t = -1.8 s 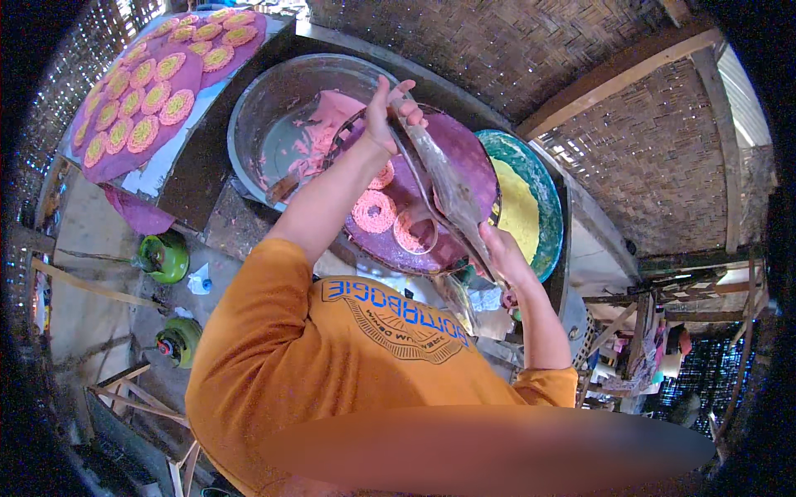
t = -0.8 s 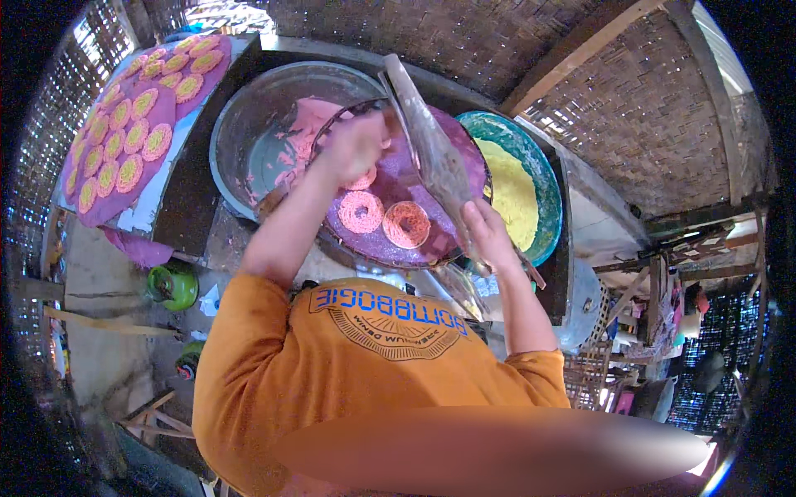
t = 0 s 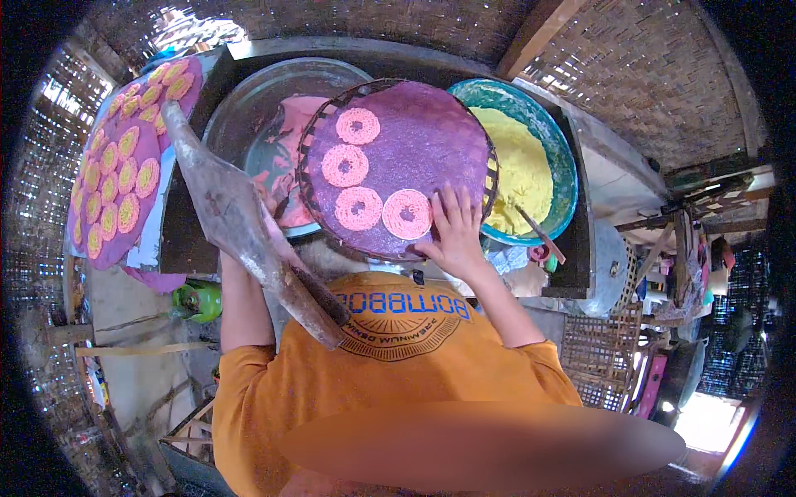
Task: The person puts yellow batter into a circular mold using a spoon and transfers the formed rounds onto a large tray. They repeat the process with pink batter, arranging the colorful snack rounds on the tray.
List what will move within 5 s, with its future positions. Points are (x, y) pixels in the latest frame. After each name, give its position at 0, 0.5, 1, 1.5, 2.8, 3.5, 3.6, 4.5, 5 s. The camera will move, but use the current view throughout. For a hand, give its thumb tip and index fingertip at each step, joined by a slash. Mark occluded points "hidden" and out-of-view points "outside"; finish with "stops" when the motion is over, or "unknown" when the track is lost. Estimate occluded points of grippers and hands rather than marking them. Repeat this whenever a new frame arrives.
wooden dough press barrel with handles: (259, 226) (259, 225) (264, 224) (266, 226) (243, 239) (351, 154) (358, 176) (84, 267) (113, 278)
wooden press plunger with white piston: (231, 214) (231, 213) (238, 210) (241, 212) (218, 225) (329, 105) (288, 123) (182, 173) (176, 253)
thin white ring mold: (408, 214) (408, 214) (409, 212) (408, 213) (394, 168) hidden hidden hidden (415, 155)
round woven tray with purple liner: (397, 170) (397, 170) (397, 170) (397, 170) (397, 170) (397, 170) (397, 170) (397, 170) (408, 155)
left hand: (246, 177)/(259, 180) (257, 182)/(252, 181) (251, 189)/(259, 189) (249, 186)/(264, 187) (229, 206)/(241, 199) (344, 161)/(331, 150) (341, 175)/(330, 162) (94, 282)/(96, 248) (128, 282)/(131, 258)
right hand: (415, 248)/(436, 198) (437, 221)/(445, 211) (436, 216)/(443, 216) (435, 212)/(441, 210) (420, 166)/(424, 166) (319, 129)/(320, 35) (314, 159)/(277, 72) (232, 201)/(254, 136) (347, 198)/(336, 156)

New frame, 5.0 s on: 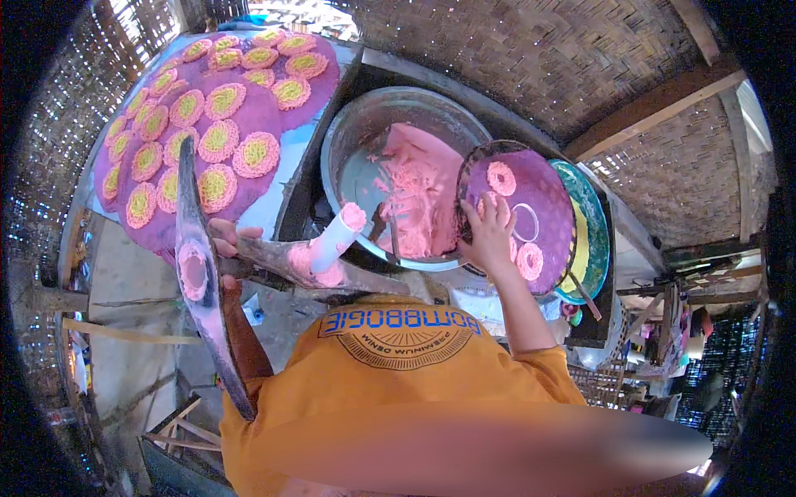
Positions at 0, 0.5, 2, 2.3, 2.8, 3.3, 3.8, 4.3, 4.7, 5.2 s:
wooden dough press barrel with handles: (197, 271) (195, 261) (178, 280) (233, 236) (373, 210) (332, 183) (369, 195) (336, 177) (370, 187) (329, 176)
wooden press plunger with white piston: (316, 263) (315, 254) (298, 267) (300, 273) (313, 259) (322, 249) (337, 258) (327, 242) (335, 257) (352, 236)
wooden-handled dough spatula: (394, 234) (416, 242) (427, 230) (459, 209) (497, 215) (496, 242) (496, 222) (492, 228) (488, 222) (515, 187)
left hand: (229, 283)/(229, 250) (223, 279)/(225, 241) (232, 273)/(209, 254) (267, 233)/(256, 212) (377, 215)/(361, 184) (342, 184)/(334, 163) (369, 203)/(355, 171) (347, 184)/(335, 165) (365, 196)/(356, 170) (343, 184)/(348, 160)
right hand: (460, 241)/(465, 204) (400, 235)/(405, 234) (415, 226)/(409, 225) (470, 218)/(459, 219) (505, 212)/(495, 178) (510, 210)/(503, 190) (498, 203)/(494, 182) (501, 206)/(498, 188) (480, 210)/(471, 190) (502, 185)/(511, 161)

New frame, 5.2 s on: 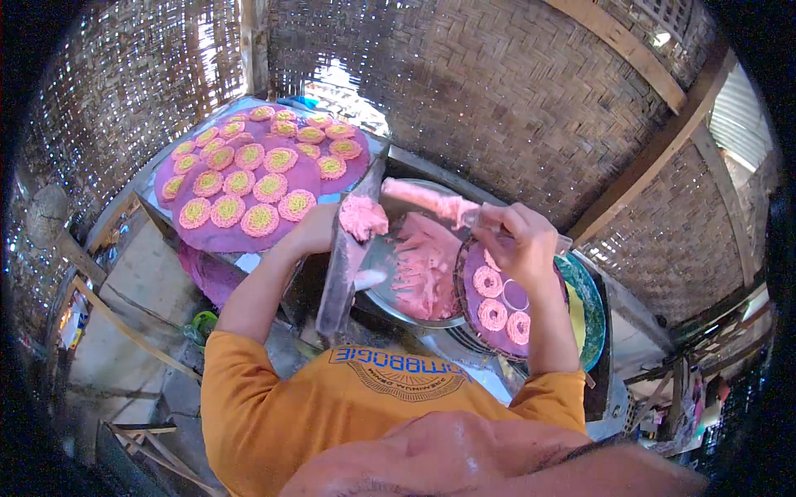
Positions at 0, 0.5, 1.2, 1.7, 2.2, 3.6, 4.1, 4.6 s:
wooden dough press barrel with handles: (351, 231) (350, 233) (348, 229) (351, 200) (366, 209) (476, 280) (510, 303) (560, 306)
wooden press plunger with white piston: (361, 282) (368, 276) (365, 284) (379, 260) (386, 266) (569, 295) (557, 288) (605, 290)
wooden-handled dough spatula: (470, 215) (458, 234) (451, 237) (448, 253) (433, 240) hidden hidden hidden
left hand: (360, 238)/(366, 222) (359, 240)/(356, 220) (357, 236)/(357, 222) (367, 212)/(366, 190) (380, 213)/(379, 196) (485, 306)/(490, 272) (518, 333)/(528, 286) (574, 240)/(608, 196)
right hand: (476, 235)/(481, 214) (467, 250)/(472, 228) (473, 249)/(470, 241) (448, 259)/(455, 248) (439, 241)/(448, 229) (544, 318)/(590, 261) (541, 341)/(563, 301) (605, 347)/(549, 334)

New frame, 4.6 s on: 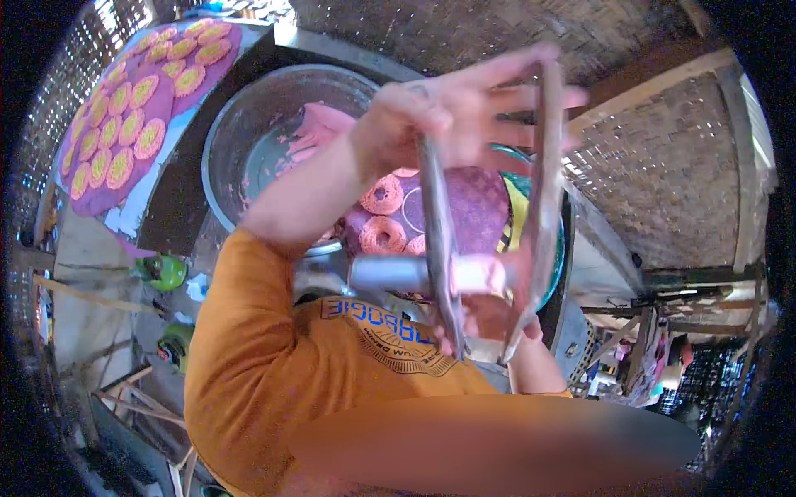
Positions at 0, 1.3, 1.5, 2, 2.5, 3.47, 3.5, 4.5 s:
wooden dough press barrel with handles: (438, 267) (452, 185) (460, 198) (436, 184) (368, 178) (214, 177) (215, 176) (209, 180)
wooden press plunger with white piston: (532, 255) (483, 176) (489, 190) (465, 177) (388, 124) (165, 184) stops
left hand: (430, 158)/(557, 74) (406, 62)/(433, 74) (412, 76)/(436, 92) (384, 55)/(432, 71) (392, 149)/(392, 119) (193, 156)/(222, 158) (195, 156)/(223, 158) (203, 160)/(219, 161)
right hand: (530, 330)/(452, 282) (505, 232)/(483, 211) (511, 243)/(491, 219) (484, 237)/(474, 205) (457, 203)/(453, 196) (445, 216)/(449, 219) stops

